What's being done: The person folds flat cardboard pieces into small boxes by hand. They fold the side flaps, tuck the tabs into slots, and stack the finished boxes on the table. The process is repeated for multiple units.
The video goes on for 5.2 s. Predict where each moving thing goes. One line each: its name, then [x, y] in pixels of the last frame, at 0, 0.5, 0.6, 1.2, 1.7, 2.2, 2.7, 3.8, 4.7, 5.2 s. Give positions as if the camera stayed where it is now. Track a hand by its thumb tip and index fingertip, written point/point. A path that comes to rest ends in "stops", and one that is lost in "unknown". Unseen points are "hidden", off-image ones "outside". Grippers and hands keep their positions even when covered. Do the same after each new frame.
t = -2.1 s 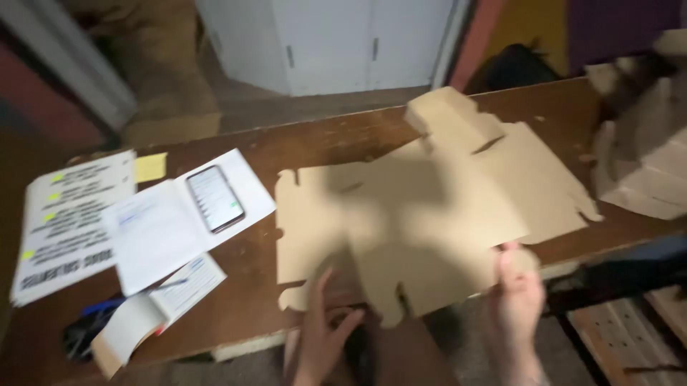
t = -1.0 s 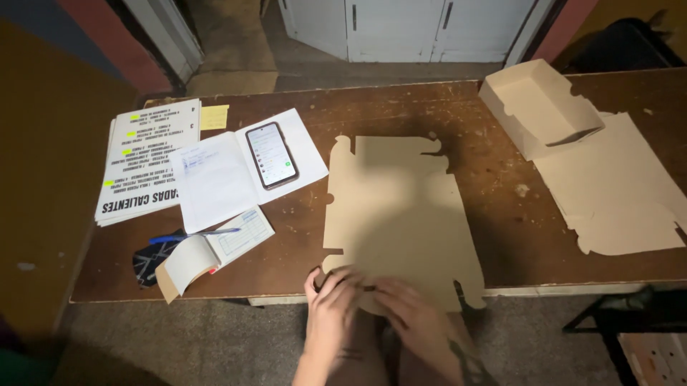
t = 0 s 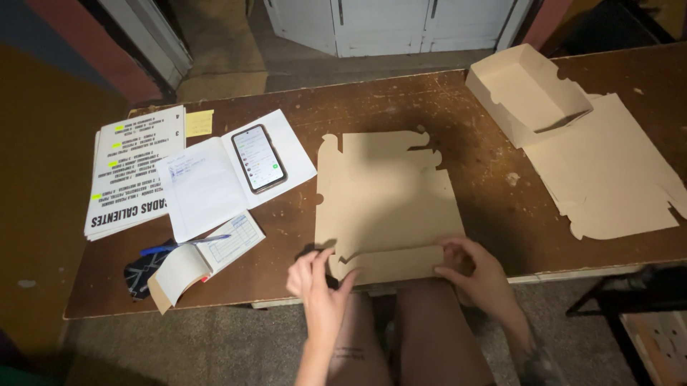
cardboard box base blank: [391, 223] [392, 223] [392, 223] [393, 225] [395, 233] [393, 235] [386, 233] [381, 225] [405, 243] [383, 256]
left hand: [360, 272]/[333, 248] [397, 287]/[362, 257] [393, 282]/[366, 252] [382, 288]/[353, 257] [363, 310]/[345, 301] [369, 312]/[374, 292] [372, 312]/[372, 310] [351, 299]/[366, 300] [322, 295]/[331, 261] [335, 322]/[345, 289]
right hand: [437, 271]/[439, 246] [442, 272]/[445, 253] [442, 272]/[446, 253] [434, 285]/[447, 269] [413, 314]/[402, 308] [408, 314]/[403, 312] [414, 311]/[411, 312] [448, 277]/[449, 268] [417, 320]/[410, 315] [384, 337]/[375, 322]

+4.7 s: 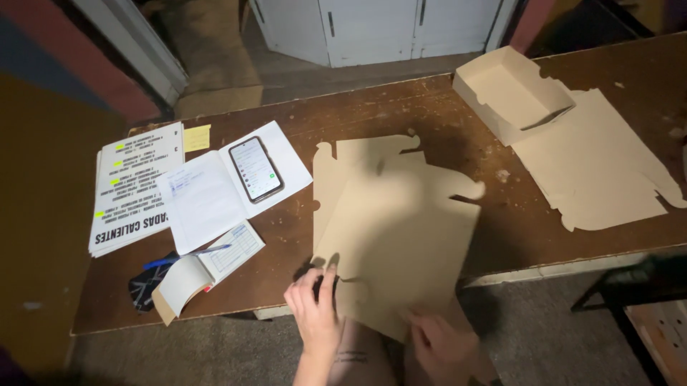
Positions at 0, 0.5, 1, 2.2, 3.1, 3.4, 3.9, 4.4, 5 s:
cardboard box base blank: [399, 244] [378, 258] [375, 277] [386, 240] [388, 242] [386, 241] [414, 216] [391, 231] [386, 223]
left hand: [322, 301]/[328, 266] [335, 326]/[342, 293] [339, 323]/[337, 328] [319, 276]/[324, 275] [318, 275]/[321, 275] [339, 283]/[325, 278] [347, 251]/[342, 236] [364, 303]/[365, 298] [361, 271]/[347, 267]
right hand: [415, 319]/[408, 315] [384, 338]/[374, 324] [443, 282]/[435, 271] [333, 309]/[326, 272] [475, 275]/[471, 269] [464, 263]/[473, 261] [459, 319]/[453, 306] [395, 318]/[382, 309] [425, 262]/[431, 253]

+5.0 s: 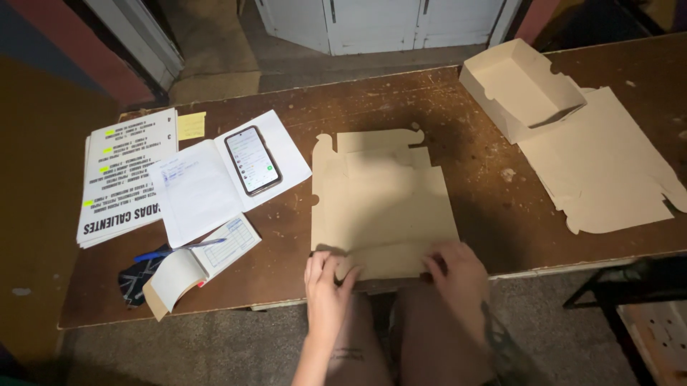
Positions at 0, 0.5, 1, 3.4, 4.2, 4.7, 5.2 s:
left hand: [360, 268]/[346, 264] [329, 257]/[338, 248] [337, 259]/[342, 252] [325, 258]/[331, 260] [342, 287]/[339, 285] [394, 310]/[405, 288] [395, 272]/[385, 279]
right hand: [426, 260]/[432, 251] [338, 310]/[337, 267] [457, 284]/[439, 258] [339, 298]/[339, 260] [412, 265]/[431, 231] [407, 289]/[402, 273] [438, 291]/[436, 291]

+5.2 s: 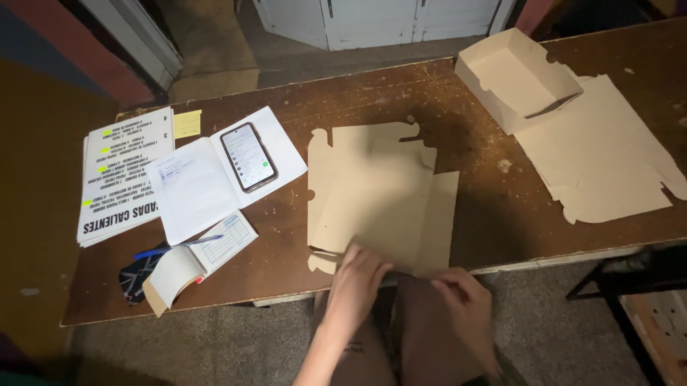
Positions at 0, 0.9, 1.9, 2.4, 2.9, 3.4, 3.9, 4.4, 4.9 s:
cardboard box base blank: [389, 212] [382, 209] [364, 218] [357, 237] [356, 234] [350, 234] [382, 221] [385, 220] [382, 213]
left hand: [390, 265]/[381, 271] [389, 263]/[388, 258] [406, 291]/[401, 289] [386, 295]/[399, 285] [395, 256]/[378, 270] [391, 265]/[388, 269] [379, 290]/[382, 283] [380, 297]/[390, 281] [388, 261]/[381, 268]
right hand: [434, 283]/[432, 282] [416, 264]/[424, 263] [433, 270]/[428, 228] [442, 289]/[431, 277] [446, 276]/[435, 285] [406, 277]/[408, 290] [442, 245]/[445, 204] [430, 285]/[425, 278] [421, 278]/[418, 269]

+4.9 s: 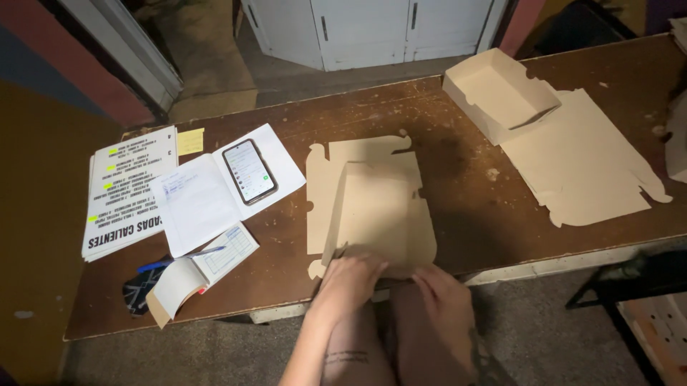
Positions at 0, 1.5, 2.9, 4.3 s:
cardboard box base blank: [378, 220] [377, 217] [382, 216] [370, 193]
folded cardboard box lid with notches: [499, 94] [499, 94] [499, 94] [398, 247]
left hand: [385, 265]/[377, 272] [399, 249]/[396, 253] [364, 257]/[360, 252] [350, 276]/[316, 253]
right hand: [416, 281]/[413, 272] [442, 267]/[439, 268] [505, 158]/[520, 126] [447, 239]/[468, 191]

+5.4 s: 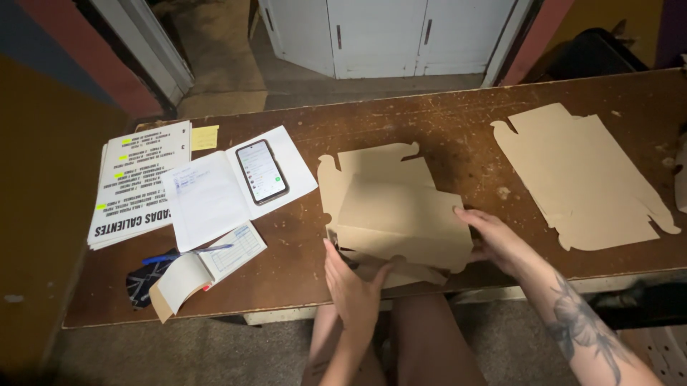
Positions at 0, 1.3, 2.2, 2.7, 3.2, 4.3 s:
folded cardboard box lid with notches: [401, 223] [406, 215] [404, 211] [413, 213] [415, 212] [407, 212]
left hand: [394, 263]/[324, 242] [434, 275]/[431, 276] [357, 245]/[339, 222] [365, 251]/[357, 244] [367, 251]/[366, 252] [407, 208]/[371, 176]
right hand: [455, 211]/[452, 215] [454, 234]/[450, 229] [444, 227]/[464, 205] [399, 258]/[387, 220] [371, 251]/[361, 220] [417, 215]/[434, 178]

